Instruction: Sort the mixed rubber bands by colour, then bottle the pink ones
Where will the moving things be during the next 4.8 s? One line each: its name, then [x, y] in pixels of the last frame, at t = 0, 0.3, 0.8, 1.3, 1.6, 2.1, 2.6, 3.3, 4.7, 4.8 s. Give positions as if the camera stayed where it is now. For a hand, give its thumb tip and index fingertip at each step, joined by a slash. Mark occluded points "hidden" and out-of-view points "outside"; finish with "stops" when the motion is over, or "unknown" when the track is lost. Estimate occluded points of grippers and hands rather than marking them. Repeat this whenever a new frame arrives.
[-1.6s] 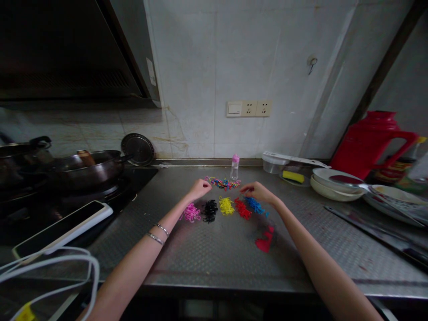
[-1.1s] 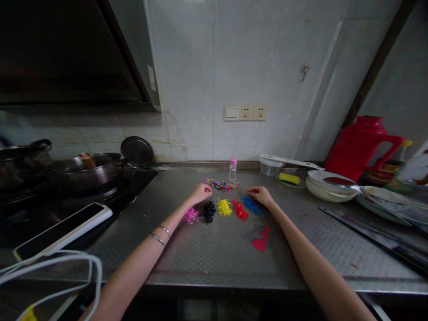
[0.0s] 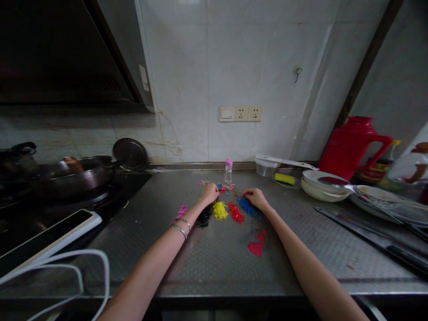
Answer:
red rubber band: hidden hidden hidden [219, 192] [231, 200] hidden hidden hidden hidden hidden
pink rubber band: hidden hidden hidden hidden hidden hidden hidden hidden [194, 198] [187, 206]
left hand: [218, 193]/[219, 195] [220, 193]/[219, 195] [218, 192]/[219, 195] [219, 193]/[220, 196] [228, 200]/[231, 202] [216, 189]/[217, 189] [192, 187]/[194, 186] [185, 185]/[187, 183] stops
right hand: [247, 196]/[242, 195] [247, 196]/[242, 195] [247, 196]/[241, 195] [247, 196]/[241, 195] [247, 196]/[241, 195] [247, 196]/[241, 196] [246, 197]/[241, 196] [239, 185]/[236, 183] [199, 199]/[198, 198] [191, 206]/[189, 204]

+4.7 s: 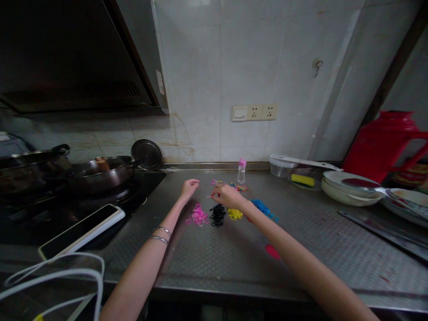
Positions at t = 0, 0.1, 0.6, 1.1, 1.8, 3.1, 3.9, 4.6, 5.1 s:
pink rubber band: [209, 197] [202, 204] hidden hidden hidden hidden hidden hidden hidden
left hand: [198, 184]/[200, 182] [198, 184]/[200, 182] [199, 185]/[201, 183] [207, 189]/[209, 189] [239, 195]/[237, 195] [248, 195]/[251, 194] [198, 189]/[201, 187] [201, 189]/[204, 187] [201, 190]/[205, 188]
right hand: [213, 198]/[213, 197] [206, 204]/[204, 203] [235, 190]/[234, 192] [260, 191]/[260, 197] [262, 192]/[261, 197] [262, 192]/[260, 197] [262, 193]/[260, 197] [244, 187]/[243, 186] [244, 189]/[244, 189]

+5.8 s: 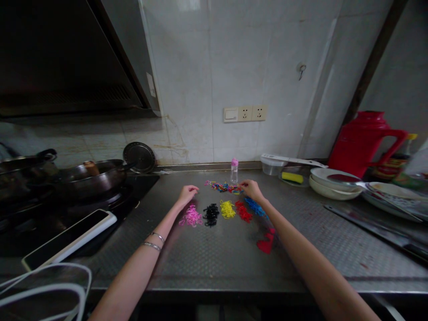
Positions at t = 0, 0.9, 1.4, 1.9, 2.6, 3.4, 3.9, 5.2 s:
left hand: [196, 192]/[199, 190] [197, 193]/[201, 191] [220, 192]/[223, 192] [237, 194]/[239, 191] [240, 194]/[239, 195] [224, 192]/[224, 193] [216, 189]/[217, 188] [195, 187]/[197, 186]
right hand: [240, 186]/[239, 187] [244, 185]/[243, 188] [252, 187]/[252, 192] [251, 187]/[251, 192] [251, 188]/[251, 194] [251, 189]/[251, 194] [251, 189]/[251, 195] [244, 191]/[242, 192]

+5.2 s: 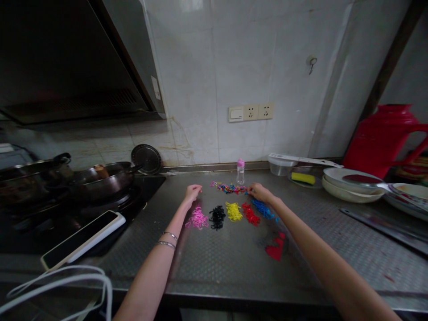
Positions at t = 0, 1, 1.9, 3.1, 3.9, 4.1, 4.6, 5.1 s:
left hand: [201, 188]/[203, 187] [208, 187]/[209, 186] [211, 186]/[211, 186] [202, 195]/[201, 197] stops
right hand: [251, 192]/[249, 194] [262, 192]/[260, 193] [264, 194]/[262, 195] [262, 195]/[259, 195] [249, 192]/[247, 187] [249, 191]/[245, 188] [250, 192]/[245, 189] [253, 199]/[248, 197]

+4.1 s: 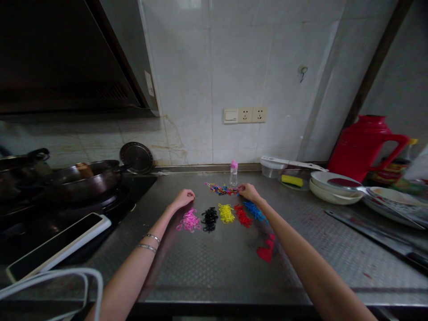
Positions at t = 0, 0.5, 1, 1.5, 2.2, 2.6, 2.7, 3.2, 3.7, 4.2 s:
pink rubber band: hidden hidden hidden [207, 184] [207, 184] [205, 185] [204, 186] [193, 209] hidden hidden
left hand: [193, 198]/[195, 198] [193, 198]/[196, 198] [194, 198]/[196, 198] [197, 187]/[198, 187] [206, 184]/[205, 185] [203, 185]/[204, 186] [202, 186]/[202, 187] [191, 209]/[191, 210] [195, 203]/[194, 206] [201, 193]/[200, 196]
right hand: [241, 192]/[238, 189] [242, 194]/[237, 190] [245, 201]/[241, 199] [251, 197]/[246, 196] [251, 197]/[246, 196] [250, 198]/[245, 197] [251, 199]/[246, 198] [253, 200]/[248, 199] [253, 201]/[248, 199] [240, 197]/[239, 196]

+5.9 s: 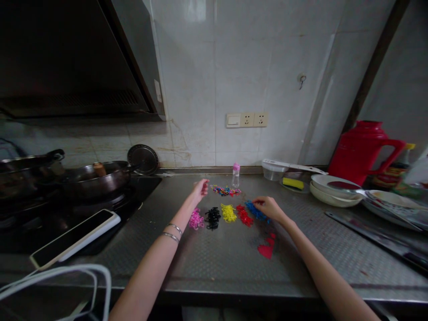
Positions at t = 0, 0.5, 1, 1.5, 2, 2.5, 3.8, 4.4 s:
pink rubber band: hidden hidden [212, 186] [211, 186] [205, 190] [192, 210] hidden hidden
left hand: [207, 181]/[209, 182] [208, 185]/[206, 186] [212, 186]/[211, 187] [210, 186]/[211, 186] [205, 191]/[205, 192] [192, 211]/[192, 211] [199, 192]/[199, 195] [199, 194]/[198, 197]
right hand: [256, 205]/[251, 204] [257, 204]/[252, 203] [256, 204]/[252, 204] [256, 205]/[252, 204] [257, 205]/[253, 204] [258, 205]/[253, 204] [239, 191]/[240, 187] [239, 190]/[237, 186]

